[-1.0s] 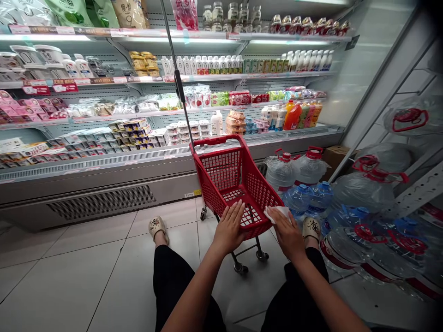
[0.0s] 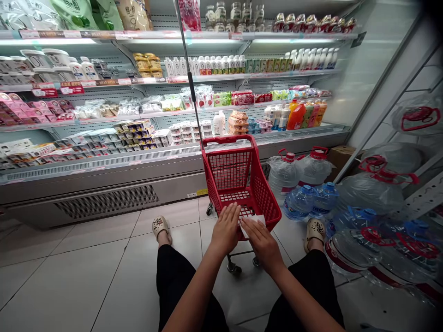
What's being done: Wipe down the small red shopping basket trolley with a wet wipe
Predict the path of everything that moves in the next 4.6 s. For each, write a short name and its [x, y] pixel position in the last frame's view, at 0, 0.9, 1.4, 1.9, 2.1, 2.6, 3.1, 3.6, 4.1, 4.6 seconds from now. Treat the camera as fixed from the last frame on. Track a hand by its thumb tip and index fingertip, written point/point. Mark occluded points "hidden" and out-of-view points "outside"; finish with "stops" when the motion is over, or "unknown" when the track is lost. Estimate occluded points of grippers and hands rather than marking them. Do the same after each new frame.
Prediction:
small red shopping trolley: [239, 185] [242, 187] [242, 189] [245, 190] [246, 191] [246, 191] [248, 190] [254, 190] [258, 192] [265, 194]
white wet wipe: [253, 223] [267, 222] [252, 226] [273, 199] [252, 222] [249, 216] [251, 209] [233, 219] [235, 218] [238, 217]
left hand: [236, 231]/[242, 207] [242, 230]/[238, 205] [233, 229]/[237, 211] [228, 226]/[235, 213] [228, 224]/[230, 209] [230, 227]/[225, 207] [227, 223]/[221, 204] [226, 229]/[216, 205] [234, 233]/[220, 208] [234, 234]/[220, 209]
right hand: [252, 235]/[241, 222] [271, 231]/[262, 219] [257, 236]/[243, 228] [271, 214]/[263, 199] [250, 237]/[239, 224] [249, 231]/[237, 220] [251, 219]/[242, 210] [238, 233]/[223, 223] [235, 234]/[222, 222] [238, 231]/[226, 217]

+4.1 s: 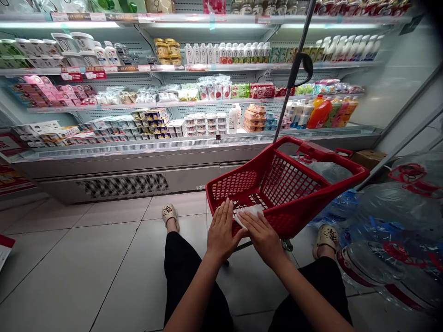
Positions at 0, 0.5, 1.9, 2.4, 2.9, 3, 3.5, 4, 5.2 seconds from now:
small red shopping trolley: [277, 190] [285, 193] [280, 198] [277, 196] [273, 199] [273, 199] [273, 198] [273, 199] [278, 196]
white wet wipe: [249, 214] [252, 214] [294, 211] [317, 208] [348, 202] [371, 197] [354, 199] [340, 200] [325, 205]
left hand: [247, 228]/[234, 202] [246, 230]/[234, 203] [262, 231]/[254, 203] [288, 229]/[278, 200] [317, 231]/[306, 200] [315, 230]/[304, 200] [315, 228]/[303, 198] [315, 228]/[303, 198] [296, 230]/[285, 201]
right hand: [248, 229]/[236, 216] [251, 227]/[240, 212] [296, 225]/[283, 209] [317, 223]/[305, 205] [345, 215]/[331, 196] [358, 210]/[348, 189] [346, 213]/[335, 193] [336, 216]/[323, 196] [326, 220]/[312, 201]

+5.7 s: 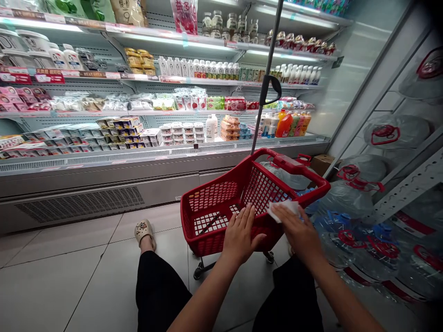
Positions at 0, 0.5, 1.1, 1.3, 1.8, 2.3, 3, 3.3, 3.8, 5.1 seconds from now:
white wet wipe: [283, 209] [293, 205] [275, 215] [289, 207] [286, 208] [287, 206] [265, 217] [279, 208] [266, 217] [260, 218]
left hand: [265, 235]/[256, 209] [266, 234]/[257, 209] [268, 234]/[259, 208] [264, 235]/[256, 209] [259, 237]/[252, 213] [260, 237]/[253, 212] [262, 239]/[253, 213] [264, 240]/[254, 213] [264, 239]/[254, 213] [252, 243]/[244, 218]
right hand: [284, 223]/[270, 208] [290, 218]/[278, 202] [280, 225]/[267, 210] [289, 220]/[277, 206] [283, 221]/[273, 206] [284, 219]/[274, 204] [267, 230]/[255, 214] [278, 223]/[267, 206] [270, 229]/[257, 214] [262, 231]/[249, 217]

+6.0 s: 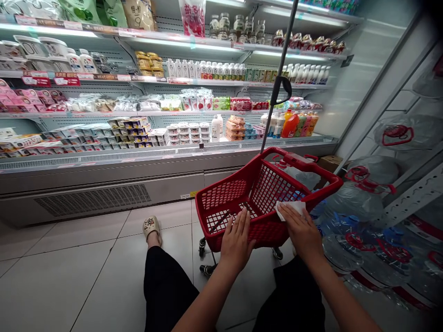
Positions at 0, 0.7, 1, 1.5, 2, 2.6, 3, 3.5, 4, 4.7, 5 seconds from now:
white wet wipe: [291, 209] [263, 220] [296, 204] [264, 217] [267, 215] [283, 210] [278, 212] [265, 215] [268, 212] [278, 207] [279, 200]
left hand: [256, 238]/[251, 214] [253, 236]/[250, 213] [253, 237]/[250, 214] [252, 235]/[250, 213] [252, 236]/[250, 213] [239, 234]/[240, 213] [241, 233]/[240, 211] [242, 233]/[240, 210] [240, 231]/[238, 210] [239, 233]/[240, 211] [245, 233]/[246, 210]
right hand: [289, 222]/[277, 206] [267, 233]/[253, 218] [299, 213]/[293, 195] [269, 231]/[256, 217] [272, 228]/[258, 215] [287, 222]/[273, 207] [282, 226]/[267, 211] [269, 228]/[255, 214] [274, 226]/[259, 213] [283, 221]/[269, 206] [282, 212]/[269, 198]

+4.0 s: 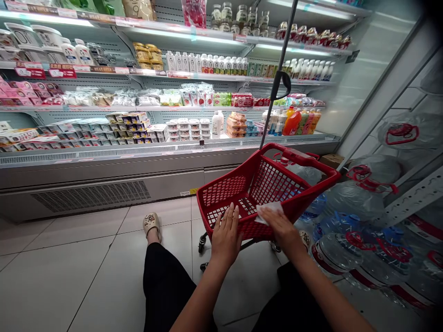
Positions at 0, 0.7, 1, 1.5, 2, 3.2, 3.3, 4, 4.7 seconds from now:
small red shopping trolley: [260, 195] [260, 194] [257, 193] [251, 194] [258, 192] [258, 195] [258, 196] [255, 194] [249, 197]
white wet wipe: [269, 211] [280, 206] [281, 199] [266, 207] [257, 214] [269, 209] [271, 206] [245, 223] [271, 198]
left hand: [241, 230]/[239, 208] [240, 231]/[241, 209] [245, 231]/[247, 209] [249, 236]/[247, 211] [245, 233]/[243, 209] [237, 236]/[236, 210] [234, 234]/[234, 210] [231, 231]/[232, 209] [246, 238]/[240, 214]
right hand: [276, 226]/[260, 212] [285, 220]/[271, 205] [284, 211]/[271, 196] [269, 219]/[256, 206] [262, 226]/[248, 215] [268, 222]/[254, 209] [275, 216]/[261, 203] [246, 237]/[232, 227] [272, 207]/[260, 196]

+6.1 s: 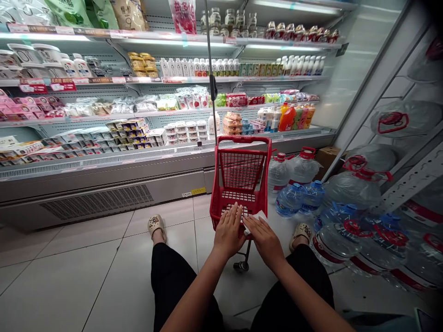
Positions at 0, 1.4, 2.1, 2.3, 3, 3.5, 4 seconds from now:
white wet wipe: [255, 220] [253, 216] [261, 220] [276, 215] [262, 220] [252, 220] [250, 223]
left hand: [246, 231]/[243, 207] [237, 227]/[238, 206] [240, 231]/[242, 207] [241, 228]/[241, 204] [246, 229]/[247, 205] [254, 229]/[253, 225] [257, 226]/[253, 215]
right hand: [255, 232]/[243, 219] [260, 228]/[248, 217] [266, 232]/[255, 220] [276, 229]/[268, 214] [263, 231]/[254, 217] [255, 228]/[250, 221] [262, 223]/[258, 220]

